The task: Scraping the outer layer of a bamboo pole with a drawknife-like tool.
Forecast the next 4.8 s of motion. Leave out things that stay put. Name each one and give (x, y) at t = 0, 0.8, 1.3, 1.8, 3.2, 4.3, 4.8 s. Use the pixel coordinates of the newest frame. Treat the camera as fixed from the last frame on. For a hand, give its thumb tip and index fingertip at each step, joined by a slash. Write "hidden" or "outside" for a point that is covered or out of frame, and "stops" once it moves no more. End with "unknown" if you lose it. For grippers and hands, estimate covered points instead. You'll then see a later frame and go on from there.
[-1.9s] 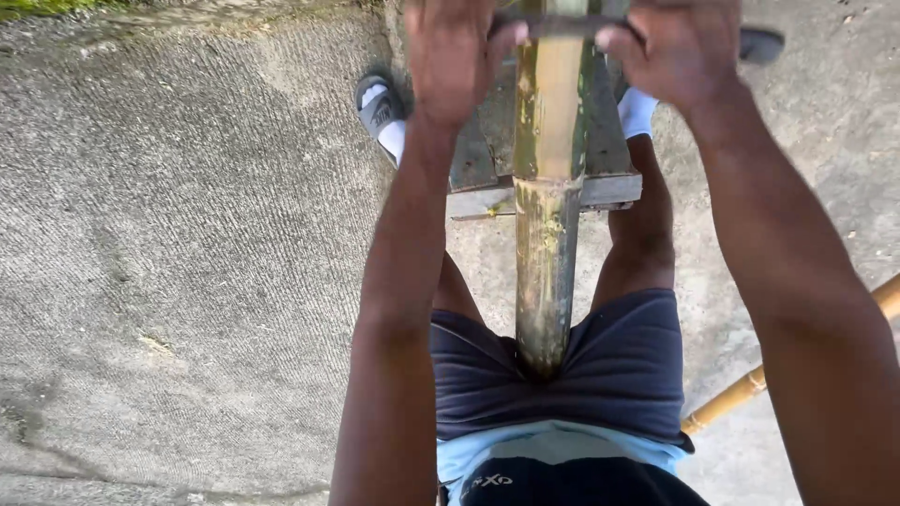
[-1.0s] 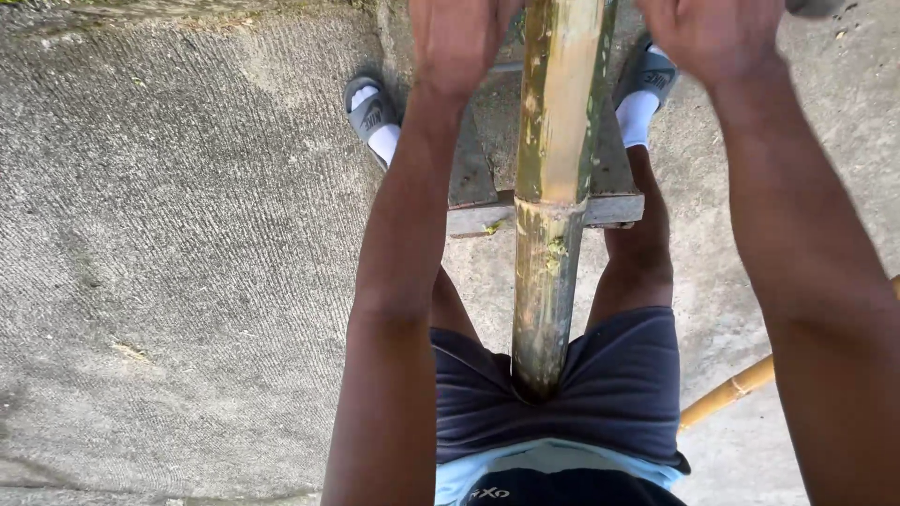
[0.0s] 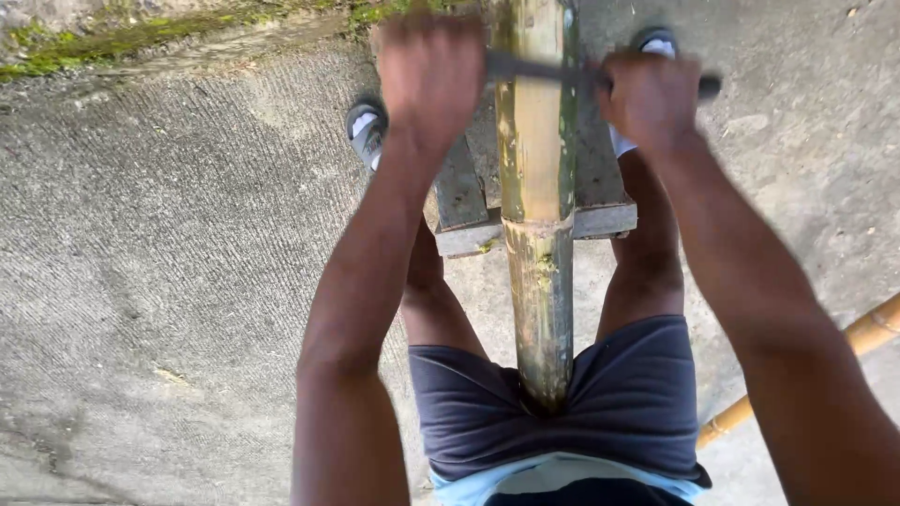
long metal blade with dark handle: (555, 73) (563, 81) (561, 87) (566, 18) (574, 55) hidden (582, 114)
left hand: (461, 60)/(455, 55) (470, 60)/(465, 53) (464, 72)/(461, 57) (444, 20)/(440, 8) (458, 73)/(452, 60) (470, 45)/(466, 40) (467, 102)/(463, 98)
right hand: (593, 81)/(611, 92) (596, 78)/(608, 83) (591, 81)/(606, 77) (604, 34)/(618, 23) (617, 71)/(630, 71) unknown

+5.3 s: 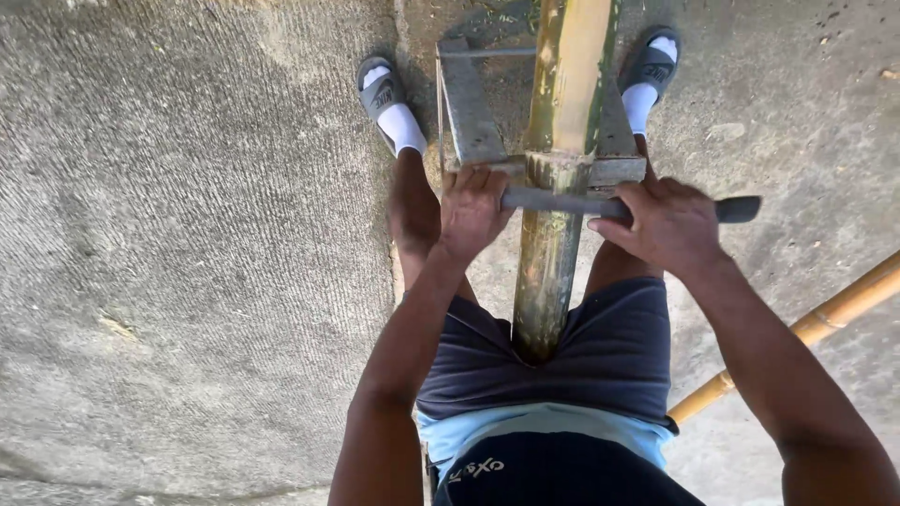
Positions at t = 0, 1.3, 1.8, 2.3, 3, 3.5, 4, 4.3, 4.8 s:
long metal blade with dark handle: (598, 207) hidden hidden hidden (577, 109) (579, 50) (578, 94) (582, 85) (577, 129)
left hand: (509, 201)/(505, 182) outside unknown
right hand: (596, 224)/(624, 200) outside unknown

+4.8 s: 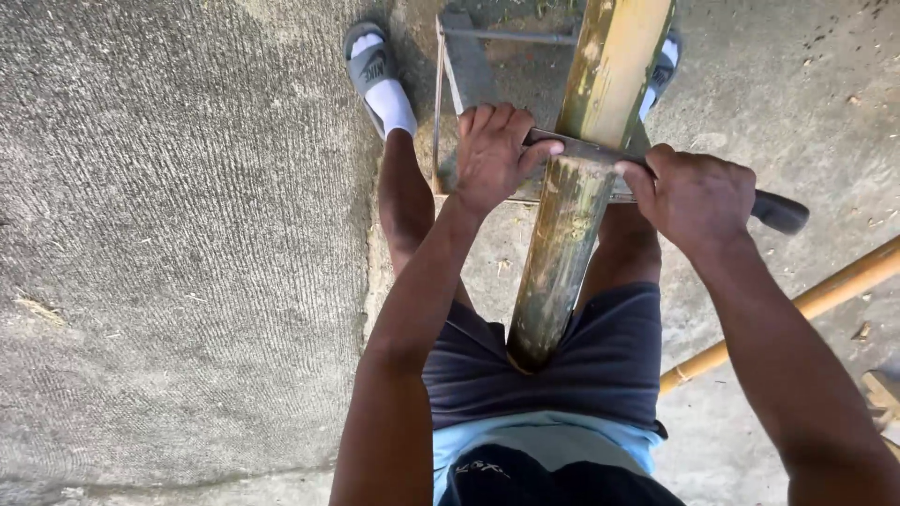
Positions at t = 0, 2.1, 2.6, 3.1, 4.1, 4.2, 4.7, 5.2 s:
long metal blade with dark handle: (626, 163) (631, 115) (634, 62) (637, 5) hidden hidden (621, 121) (643, 87)
left hand: (560, 147)/(527, 126) (594, 107)/(554, 89) unknown
right hand: (622, 165)/(659, 178) (625, 125)/(658, 136) unknown

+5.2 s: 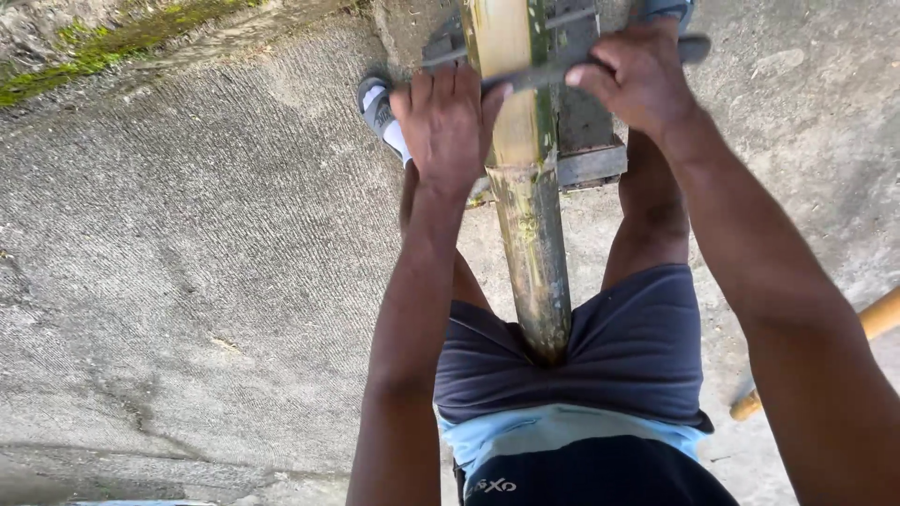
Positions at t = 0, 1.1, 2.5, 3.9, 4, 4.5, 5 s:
long metal blade with dark handle: (555, 74) (573, 283) (577, 93) (568, 203) (560, 163) (537, 23) outside
thick green bamboo pole: (523, 169) (523, 169) (522, 171) (505, 157) stops
left hand: (511, 96)/(472, 96) (514, 297)/(485, 293) (541, 236)/(533, 204) (468, 199)/(456, 167) (468, 178)/(457, 149) (448, 33)/(425, 50) outside
right hand: (566, 88)/(608, 90) (572, 289)/(605, 284) (596, 102)/(594, 72) (575, 216)/(616, 189) (567, 195)/(612, 166) (552, 53)/(611, 25) unknown

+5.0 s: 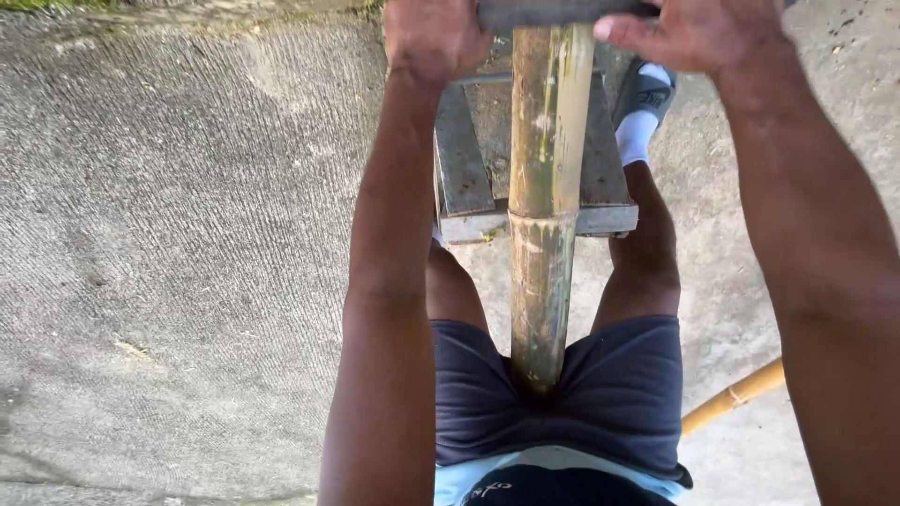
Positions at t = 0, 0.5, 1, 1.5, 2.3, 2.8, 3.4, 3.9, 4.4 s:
long metal blade with dark handle: (584, 8) (580, 212) (583, 91) (581, 19) (580, 122) (576, 147) (572, 175) (580, 85) hidden
left hand: (494, 27)/(469, 9) (498, 198)/(478, 205) (489, 74)/(469, 89) (489, 32)/(461, 34) (484, 121)/(469, 129) unknown

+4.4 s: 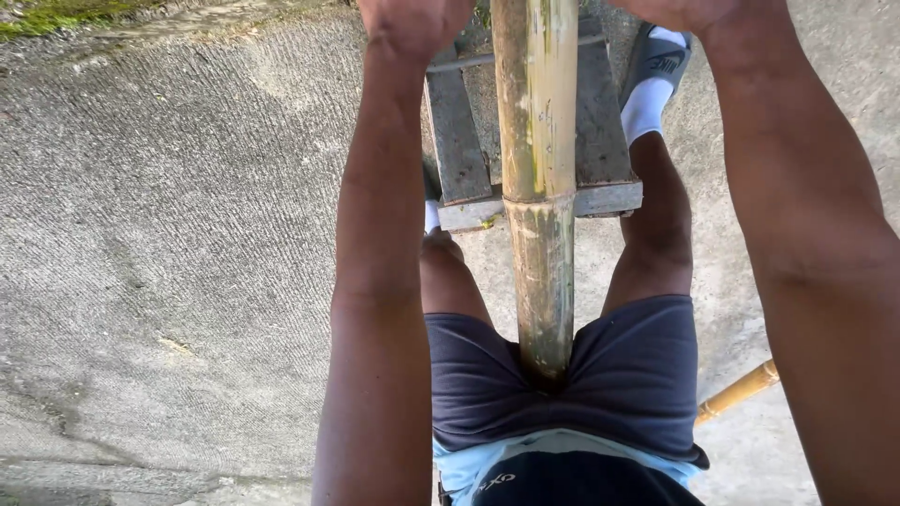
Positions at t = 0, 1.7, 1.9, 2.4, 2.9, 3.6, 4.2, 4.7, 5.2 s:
long metal blade with dark handle: hidden outside (574, 2) (583, 242) (586, 276) (580, 261) (564, 125) (590, 260) (584, 243)
left hand: outside/(444, 10) outside (470, 18)/(442, 4) (502, 226)/(492, 216) (498, 250)/(491, 247) (495, 248)/(485, 249) (458, 127)/(453, 119) (523, 242)/(504, 246) (509, 238)/(496, 238)

